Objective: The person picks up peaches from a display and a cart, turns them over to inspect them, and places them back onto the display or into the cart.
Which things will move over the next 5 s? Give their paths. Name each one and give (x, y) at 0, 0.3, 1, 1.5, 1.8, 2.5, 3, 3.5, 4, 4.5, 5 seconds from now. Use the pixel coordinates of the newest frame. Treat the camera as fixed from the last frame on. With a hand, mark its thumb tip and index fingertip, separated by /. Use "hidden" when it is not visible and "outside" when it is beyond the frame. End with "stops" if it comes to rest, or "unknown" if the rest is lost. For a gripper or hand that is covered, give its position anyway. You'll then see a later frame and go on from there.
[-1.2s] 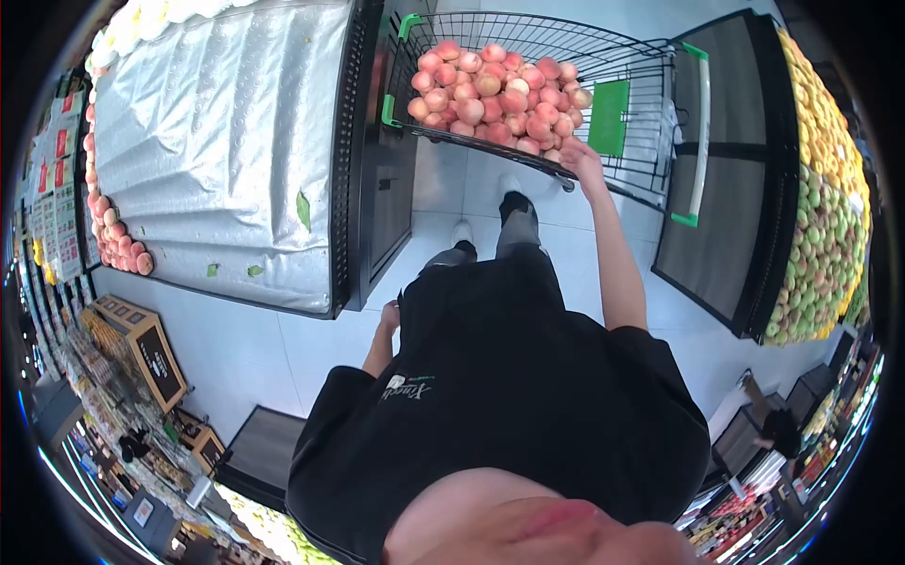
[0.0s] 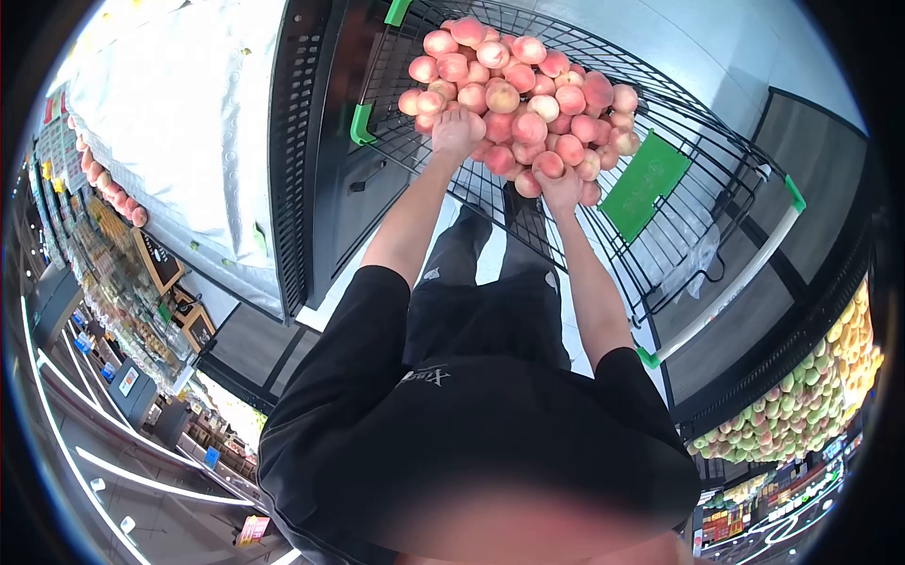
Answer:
pale pink and cream peach: (468, 126) (482, 121) (188, 354) (218, 286) (206, 242) (217, 218) (228, 292) (327, 371) (300, 352) (245, 307) (217, 301)
reddish pink peach: (549, 167) (554, 157) (196, 342) (220, 240) (220, 166) (208, 141) (221, 223) (255, 302) (231, 278) (229, 276) (189, 289)
left hand: (473, 138)/(463, 113) (484, 140)/(465, 112) (198, 409)/(159, 370) (202, 326)/(204, 298) (185, 276)/(187, 255) (180, 250)/(196, 226) (208, 329)/(211, 306) (312, 393)/(318, 378) (282, 373)/(291, 358) (226, 326)/(233, 314) (202, 319)/(208, 308)
right hand: (538, 169)/(560, 161) (550, 170)/(557, 156) (200, 411)/(175, 335) (202, 279)/(211, 251) (194, 202)/(210, 178) (179, 171)/(190, 146) (203, 257)/(209, 235) (240, 326)/(257, 316) (219, 305)/(225, 286) (218, 304)/(218, 283) (183, 311)/(181, 298)

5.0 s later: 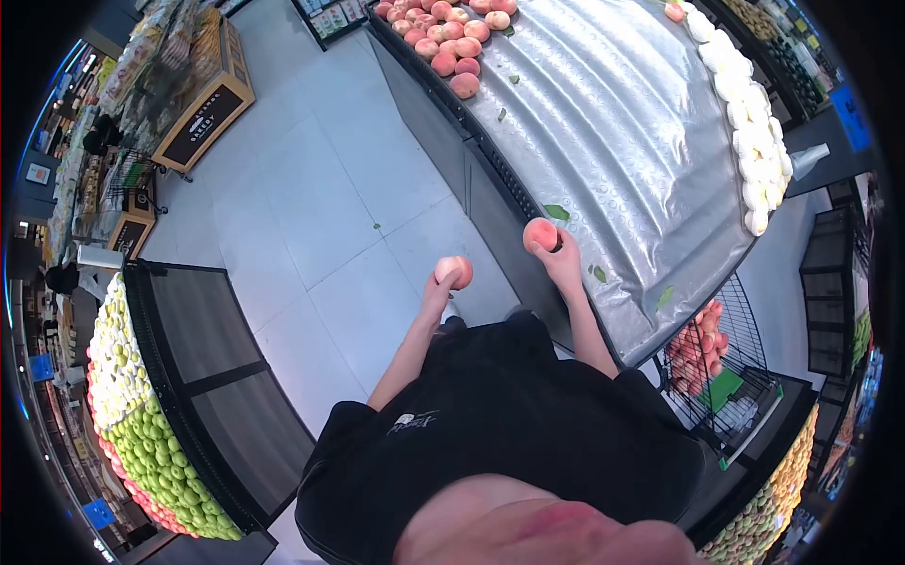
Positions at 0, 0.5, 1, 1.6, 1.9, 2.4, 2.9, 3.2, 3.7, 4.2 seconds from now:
pale pink and cream peach: (454, 273) (492, 206) (517, 115) (525, 28) (519, 44) (482, 102) stops
reddish pink peach: (540, 236) (567, 201) (558, 170) (542, 44) (537, 63) (501, 124) stops
left hand: (455, 270)/(453, 267) (499, 200)/(496, 203) (526, 109)/(517, 99) (518, 32)/(522, 11) (510, 41)/(517, 22) (480, 70)/(491, 66) (524, 134)/(533, 133) (537, 174)/(545, 174) (574, 179)/(581, 175) (700, 375)/(692, 372)
right hand: (534, 244)/(549, 232) (558, 200)/(577, 198) (551, 161)/(570, 166) (525, 39)/(551, 37) (522, 55)/(547, 53) (530, 110)/(538, 112) (561, 236)/(569, 235) (530, 361)/(536, 356) (578, 416)/(584, 411) (666, 450)/(664, 446)

